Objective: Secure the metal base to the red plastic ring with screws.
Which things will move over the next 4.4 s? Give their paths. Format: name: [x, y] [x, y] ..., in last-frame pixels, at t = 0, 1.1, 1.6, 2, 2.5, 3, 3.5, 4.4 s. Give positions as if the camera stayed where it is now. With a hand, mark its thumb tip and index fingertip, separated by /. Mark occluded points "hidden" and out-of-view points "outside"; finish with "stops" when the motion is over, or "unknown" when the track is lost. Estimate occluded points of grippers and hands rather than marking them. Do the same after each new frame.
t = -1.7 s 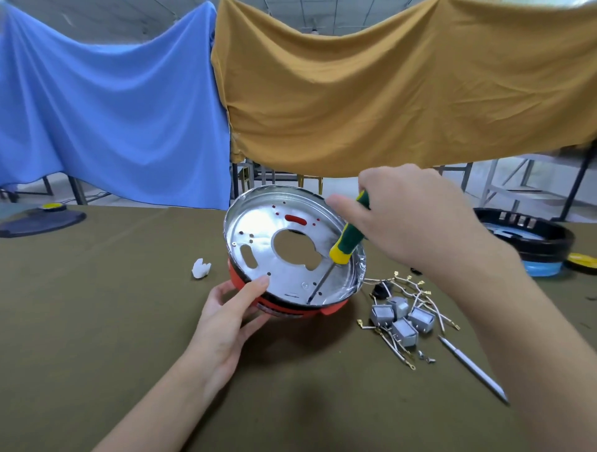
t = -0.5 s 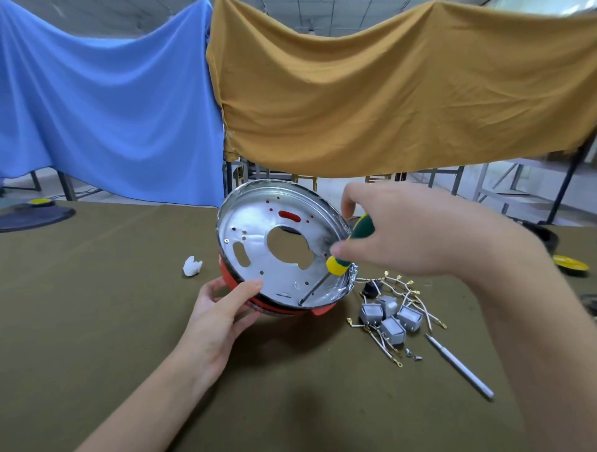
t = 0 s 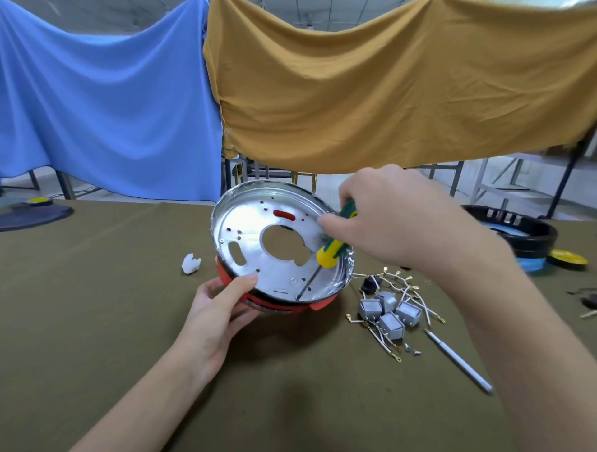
round metal base with red plastic ring: [282, 247] [299, 263] [300, 263] [287, 236] [265, 222] [234, 213] [229, 211] [293, 212]
green and yellow screwdriver: [331, 251] [329, 248] [332, 256] [326, 250] [322, 250] [320, 233] [371, 215] [350, 375]
left hand: [261, 280]/[239, 275] [258, 294]/[264, 293] [259, 293]/[259, 291] [252, 290]/[251, 277] [244, 284]/[229, 264] [238, 274]/[210, 265] [230, 274]/[198, 261] [257, 283]/[257, 252]
right hand: [317, 216]/[354, 217] [312, 225]/[328, 205] [313, 234]/[328, 211] [300, 241]/[326, 205] [305, 243]/[338, 212] [311, 222]/[337, 201] [395, 179]/[405, 196] [330, 309]/[333, 270]

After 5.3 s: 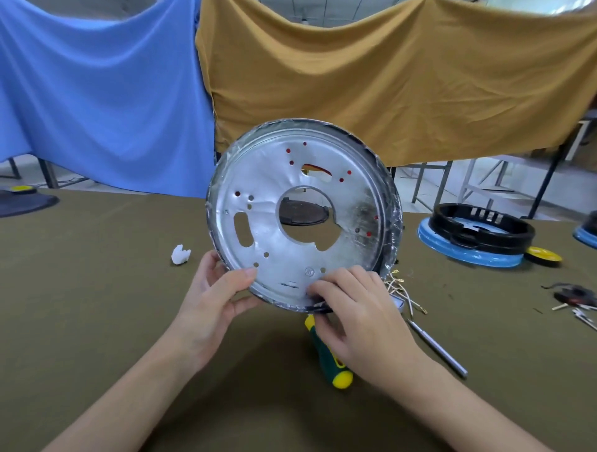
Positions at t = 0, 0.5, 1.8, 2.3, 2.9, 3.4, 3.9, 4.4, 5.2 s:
round metal base with red plastic ring: [304, 215] [315, 224] [301, 236] [294, 263] [295, 272] [298, 275] [283, 256] [253, 291] [280, 262]
green and yellow screwdriver: [327, 356] [327, 356] [327, 356] [327, 356] [327, 356] [327, 356] [327, 356] [359, 341] [349, 339]
left hand: [253, 277]/[251, 251] [261, 280]/[254, 252] [241, 262]/[257, 261] [235, 250]/[222, 223] [253, 285]/[253, 290] [273, 318]/[278, 302] [229, 277]/[229, 288] [184, 320]/[188, 322] [272, 326]/[265, 334]
right hand: [325, 313]/[316, 297] [302, 326]/[311, 310] [309, 297]/[330, 305] [297, 296]/[319, 310] [394, 298]/[408, 301] [389, 338]/[402, 339] [383, 293]/[384, 295] [340, 330]/[358, 337] [351, 285]/[356, 285]

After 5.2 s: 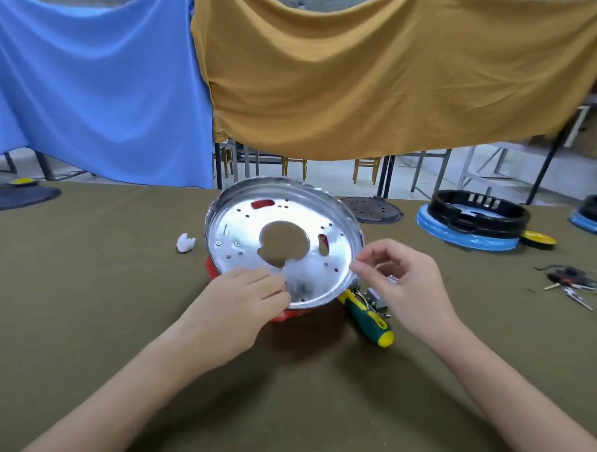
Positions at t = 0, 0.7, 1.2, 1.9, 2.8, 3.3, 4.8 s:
round metal base with red plastic ring: [284, 245] [301, 237] [299, 236] [278, 242] [270, 256] [275, 259] [275, 259]
small metal screw: [353, 270] [313, 308] [307, 307] [296, 290] hidden hidden hidden
left hand: [277, 305]/[271, 313] [281, 312]/[283, 315] [282, 307]/[285, 310] [277, 296]/[280, 293] [269, 285]/[277, 277] [272, 286]/[274, 276] [267, 297]/[261, 305]
right hand: [352, 266]/[357, 265] [318, 305]/[311, 305] [314, 300]/[305, 304] [301, 288]/[298, 289] [294, 270]/[290, 278] stops

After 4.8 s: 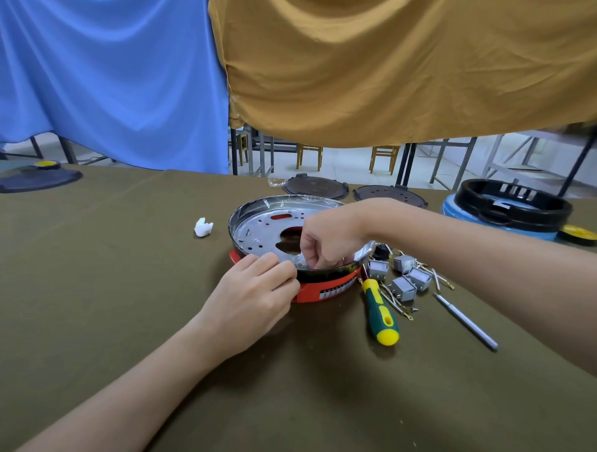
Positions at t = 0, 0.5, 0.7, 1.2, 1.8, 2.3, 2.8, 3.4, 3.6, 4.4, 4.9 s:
right hand: [319, 259]/[315, 267] [314, 262]/[308, 268] [317, 278]/[331, 284] [325, 267]/[320, 272] [319, 264]/[316, 270] [321, 269]/[316, 269] [313, 252]/[333, 268] [321, 263]/[313, 268] [321, 262]/[315, 268] [326, 263]/[327, 268] [318, 267]/[311, 269]

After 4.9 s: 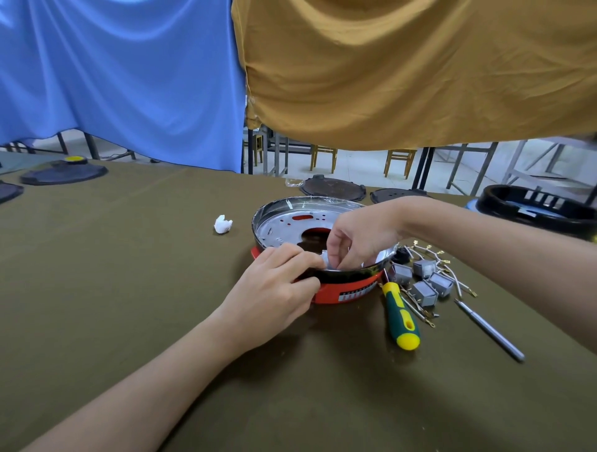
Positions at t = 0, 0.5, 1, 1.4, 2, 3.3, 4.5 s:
round metal base with red plastic ring: [322, 248] [321, 248] [321, 247] [322, 247] [346, 222] [313, 242] [291, 242]
green and yellow screwdriver: [398, 312] [398, 312] [398, 312] [398, 312] [398, 312] [415, 310] [388, 157]
left hand: [311, 283]/[305, 290] [310, 284]/[305, 291] [310, 284]/[304, 291] [317, 277]/[318, 262] [312, 285]/[316, 299] [323, 285]/[324, 280] [301, 282]/[303, 275]
right hand: [337, 267]/[330, 269] [337, 268]/[327, 268] [339, 267]/[333, 266] [336, 268]/[333, 270] [340, 290]/[343, 287] [389, 324]/[406, 310] [406, 101]/[429, 141]

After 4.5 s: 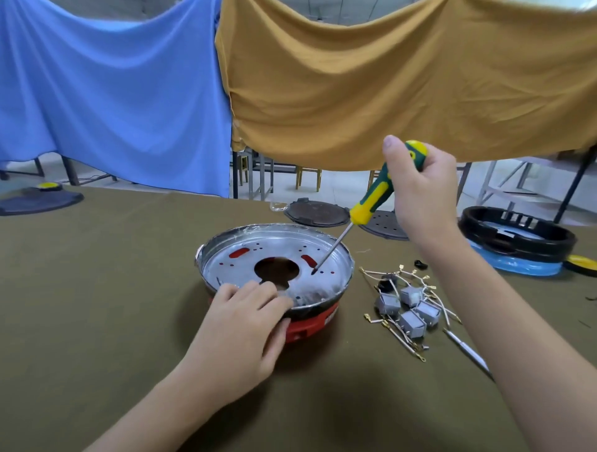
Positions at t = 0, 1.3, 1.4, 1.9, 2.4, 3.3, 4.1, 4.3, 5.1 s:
round metal base with red plastic ring: [275, 278] [285, 283] stops
green and yellow screwdriver: [370, 202] [376, 212] [377, 211] [382, 209] [378, 213] [370, 213] [358, 212] [364, 212] [365, 212]
left hand: [287, 322]/[289, 312] [300, 330]/[326, 312] [300, 330]/[326, 311] [301, 329]/[325, 312] [303, 330]/[326, 312] [302, 329]/[325, 313] [301, 330]/[325, 311] [300, 331]/[325, 312] [301, 335]/[325, 311]
right hand: [386, 138]/[411, 177] [373, 150]/[399, 179] [373, 150]/[397, 180] [381, 148]/[404, 178] [377, 152]/[397, 181] [355, 157]/[380, 179] [343, 165]/[348, 163] [360, 151]/[357, 165] [359, 159]/[349, 155]

